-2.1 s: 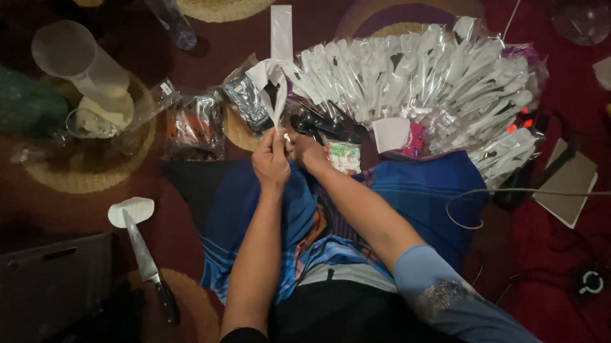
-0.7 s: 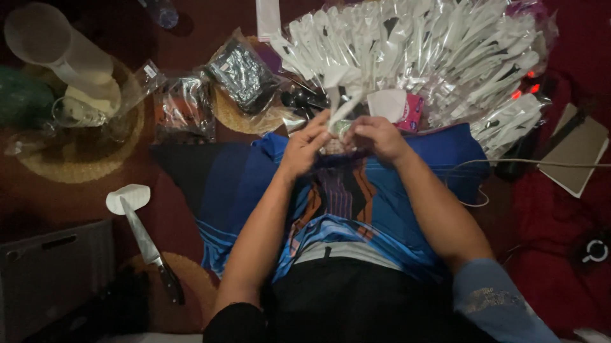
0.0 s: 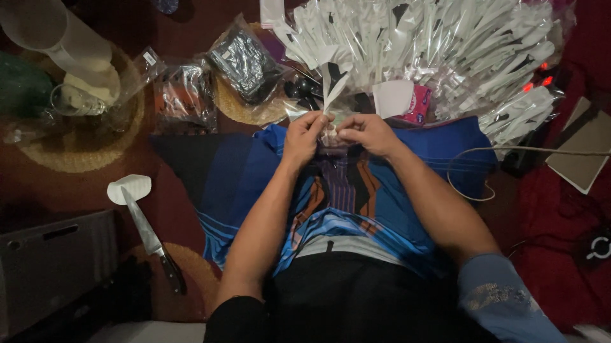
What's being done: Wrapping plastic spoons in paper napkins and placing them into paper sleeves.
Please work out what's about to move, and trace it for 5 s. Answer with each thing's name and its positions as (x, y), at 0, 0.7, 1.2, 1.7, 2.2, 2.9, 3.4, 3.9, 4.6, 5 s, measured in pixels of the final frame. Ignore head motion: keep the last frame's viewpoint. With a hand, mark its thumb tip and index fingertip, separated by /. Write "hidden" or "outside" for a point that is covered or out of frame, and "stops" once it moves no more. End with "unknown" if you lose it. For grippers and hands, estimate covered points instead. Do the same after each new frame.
white plastic cutlery bundle with napkin: (331, 88) (358, 103) (363, 107) (364, 108) (362, 108) (363, 108) (362, 108) (364, 107) (356, 101) (352, 99)
left hand: (326, 116)/(332, 116) (337, 133)/(340, 135) (339, 134)/(342, 137) (338, 135)/(340, 138) (337, 131)/(336, 135) (336, 133)/(337, 137) (337, 134)/(338, 137) (337, 131)/(340, 135) (338, 130)/(335, 110) (340, 134)/(336, 113)
right hand: (339, 133)/(337, 127) (404, 81)/(409, 83) (400, 83)/(402, 87) (393, 88)/(399, 87) (399, 85)/(404, 85) (392, 88)/(399, 81) (380, 96)/(386, 85) (370, 114)/(370, 99) (358, 107)/(354, 109) (343, 115)/(345, 117)

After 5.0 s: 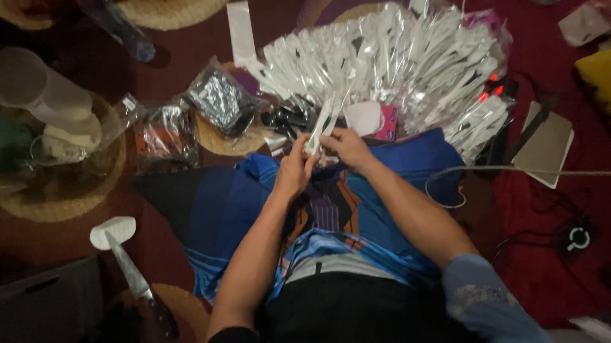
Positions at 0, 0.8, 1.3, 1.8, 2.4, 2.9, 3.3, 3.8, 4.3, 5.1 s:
white plastic cutlery bundle with napkin: (325, 124) (328, 122) (384, 103) (386, 92) (383, 93) (383, 95) (382, 95) (383, 97) (376, 101) (373, 100)
clear bag of green-and-white wrapped toothpicks: (323, 154) (323, 154) (322, 147) (312, 143) (302, 147) (303, 159) (303, 157) (298, 149) (295, 145) (300, 154)
left hand: (317, 157)/(310, 138) (315, 153)/(312, 138) (332, 161)/(332, 156) (348, 148)/(344, 153) (326, 142)/(322, 147) (316, 151)/(310, 150) (313, 150)/(306, 151) (299, 139)/(295, 140) (292, 126)/(294, 122) (295, 153)/(300, 147)
right hand: (318, 139)/(320, 141) (325, 128)/(328, 128) (380, 100)/(385, 97) (377, 100)/(382, 97) (372, 104)/(376, 102) (371, 105)/(375, 103) stops

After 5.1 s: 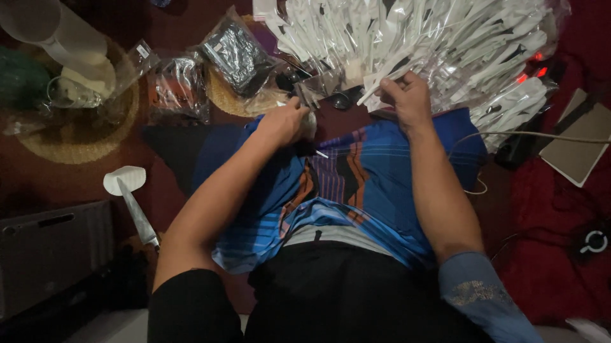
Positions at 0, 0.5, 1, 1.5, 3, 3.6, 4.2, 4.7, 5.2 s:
white plastic cutlery bundle with napkin: (390, 72) (390, 72) (389, 73) (388, 74) (386, 74) (381, 75) (372, 81) stops
clear bag of green-and-white wrapped toothpicks: (305, 124) (301, 129) (299, 127) (298, 128) (308, 130) (311, 131) (311, 132) (315, 134) (324, 134)
left hand: (301, 123)/(307, 117) (300, 144)/(296, 127) (300, 138)/(293, 136) (296, 146)/(291, 140) (311, 151)/(301, 132) (305, 131)/(303, 131) (304, 139)/(312, 128) (312, 144)/(309, 128) (317, 150)/(327, 131)
right hand: (381, 79)/(387, 78) (380, 80)/(386, 79) (378, 81)/(384, 78) (377, 82)/(383, 80) (378, 81)/(382, 82) (375, 85)/(376, 84) (364, 97)/(365, 87) stops

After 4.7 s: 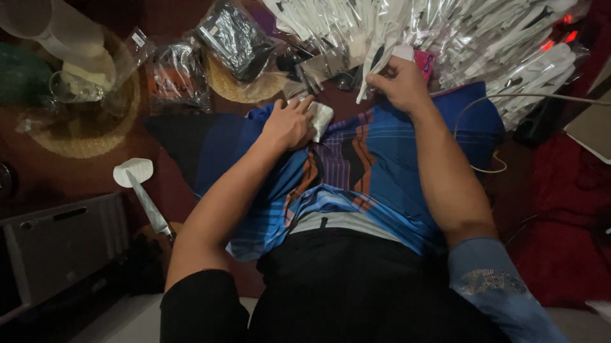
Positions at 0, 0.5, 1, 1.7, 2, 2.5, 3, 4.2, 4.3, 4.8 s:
white plastic cutlery bundle with napkin: (375, 59) (376, 59) (376, 59) (384, 53) (367, 68) (343, 96) (339, 99) (339, 98) (339, 96) (334, 100)
clear bag of green-and-white wrapped toothpicks: (319, 118) (328, 118) (332, 120) (336, 118) (328, 123) (324, 118) (324, 121) (328, 126) (329, 124) (328, 132)
left hand: (315, 129)/(312, 112) (321, 135)/(331, 114) (330, 131)/(329, 122) (335, 123)/(328, 120) (323, 117)/(319, 120) (322, 111)/(323, 110) (330, 111)/(327, 111) (331, 116)/(332, 112) (332, 117)/(330, 113) (330, 126)/(321, 126)
right hand: (368, 77)/(368, 66) (368, 77)/(368, 66) (369, 78)/(369, 67) (376, 69)/(377, 60) (366, 87)/(362, 77) (338, 109)/(341, 103) (337, 115)/(340, 108) (335, 113)/(337, 105) (334, 111)/(337, 105) (331, 115)/(332, 110)

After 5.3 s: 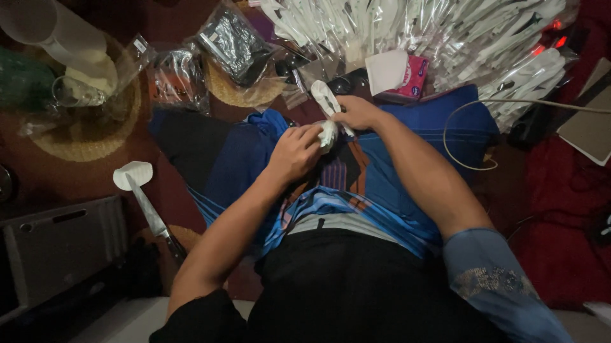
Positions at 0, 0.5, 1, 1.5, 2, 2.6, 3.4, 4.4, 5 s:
small bunch of paper-wrapped toothpicks: hidden (264, 95) (274, 84) (219, 97) (215, 92) stops
left hand: (324, 148)/(318, 145) (260, 107)/(253, 111) (271, 90)/(264, 95) (213, 89)/(208, 86) (238, 74)/(234, 74) (335, 144)/(325, 128) (329, 137)/(334, 125) (338, 131)/(338, 126) (276, 110)/(280, 97)

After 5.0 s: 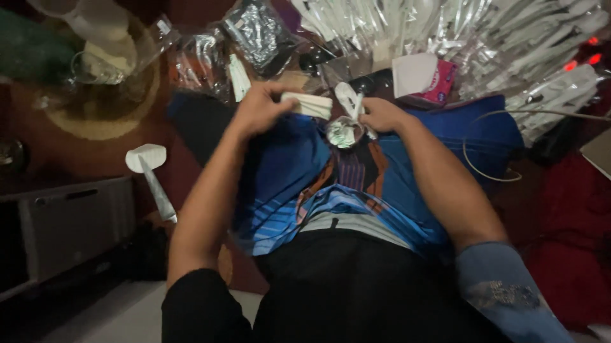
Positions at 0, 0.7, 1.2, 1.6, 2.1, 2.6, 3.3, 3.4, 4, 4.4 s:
small bunch of paper-wrapped toothpicks: (307, 105) (242, 81) stops
single paper-wrapped toothpick: (358, 106) (361, 101) (362, 98) (360, 98) (304, 59) (238, 75) stops
left hand: (299, 103)/(304, 90) (236, 74)/(235, 59) (360, 120)/(355, 107) (358, 115)/(353, 110) (303, 79)/(302, 78) (231, 95)/(209, 74) (356, 141)/(346, 141) (352, 142)/(344, 142) (345, 133)/(347, 134) (333, 126)/(338, 122)

